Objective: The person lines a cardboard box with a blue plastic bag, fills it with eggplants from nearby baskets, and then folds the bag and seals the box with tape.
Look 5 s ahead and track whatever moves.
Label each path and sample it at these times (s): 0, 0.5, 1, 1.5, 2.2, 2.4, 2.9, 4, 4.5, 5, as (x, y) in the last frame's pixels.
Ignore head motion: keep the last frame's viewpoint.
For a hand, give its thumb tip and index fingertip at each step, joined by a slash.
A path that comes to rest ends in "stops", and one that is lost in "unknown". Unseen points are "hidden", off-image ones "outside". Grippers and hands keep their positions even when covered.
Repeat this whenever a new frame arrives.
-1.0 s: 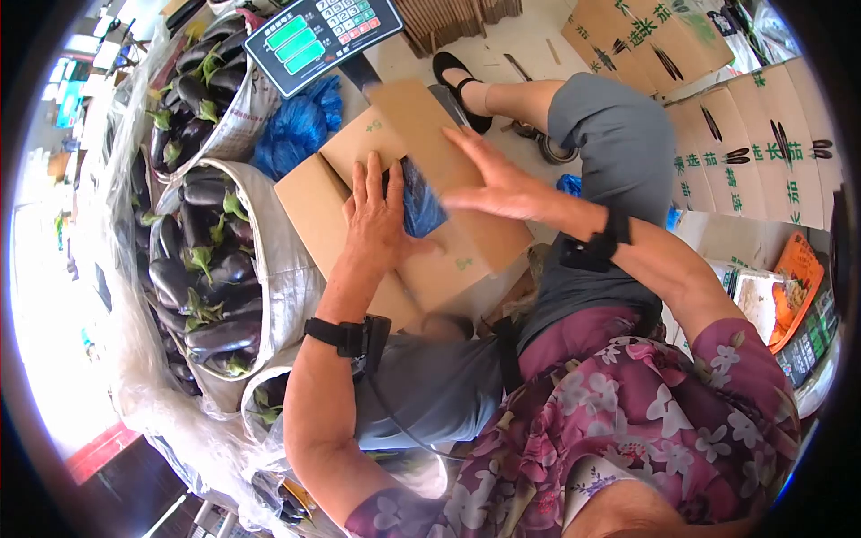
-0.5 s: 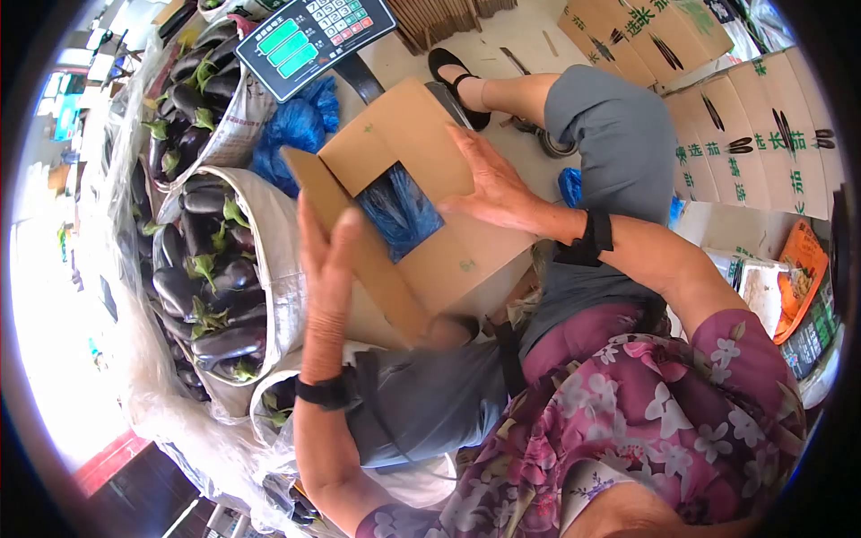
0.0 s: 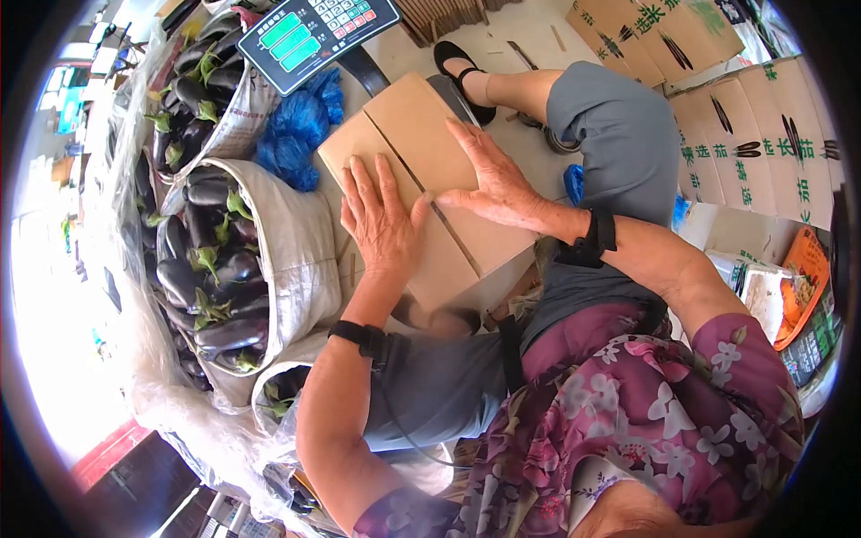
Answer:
plain cardboard box: (424, 192) (427, 196) (428, 194) (426, 197) (417, 198) (418, 196) (419, 196) (432, 190) (437, 168) (432, 171)
yellow tape dispenser: (552, 136) (552, 136) (552, 136) (552, 136) (552, 136) (552, 136) hidden hidden (566, 131) (568, 91)
left hand: (426, 196)/(379, 157) (426, 181)/(387, 149) (423, 174)/(383, 143) (431, 196)/(379, 148) (404, 235)/(383, 156) (412, 237)/(386, 159) (427, 203)/(385, 151) (392, 128)/(363, 103) stops
right hand: (447, 199)/(455, 117) (461, 197)/(457, 135) (669, 52)/(651, 32) (493, 96)/(471, 68) (397, 142)/(371, 97) (396, 149)/(371, 100) (386, 132)/(371, 96) (380, 109)/(372, 82) (576, 127)/(569, 108) (561, 98)/(564, 80)

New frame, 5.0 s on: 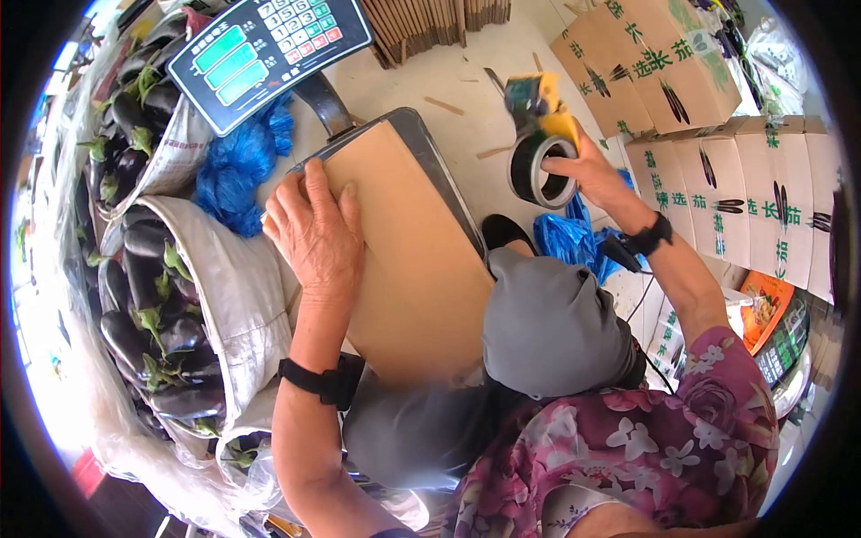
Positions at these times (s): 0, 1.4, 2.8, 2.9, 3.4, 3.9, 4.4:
plain cardboard box: (397, 253) (335, 342) (405, 248) (420, 240) (372, 262) (395, 282) (399, 296)
yellow tape dispenser: (542, 139) (375, 268) (401, 262) (400, 263) (388, 283) (375, 284) (371, 289)
left hand: (344, 190)/(313, 161) (289, 320)/(312, 318) (342, 275)/(337, 278) (355, 282)/(349, 272) (334, 202)/(281, 175) (349, 191)/(314, 167) (345, 194)/(318, 170)
right hand: (543, 159)/(546, 135) (389, 323)/(333, 270) (404, 295)/(354, 259) (407, 295)/(358, 262) (430, 273)/(381, 246) (425, 269)/(380, 244) (423, 270)/(387, 250)

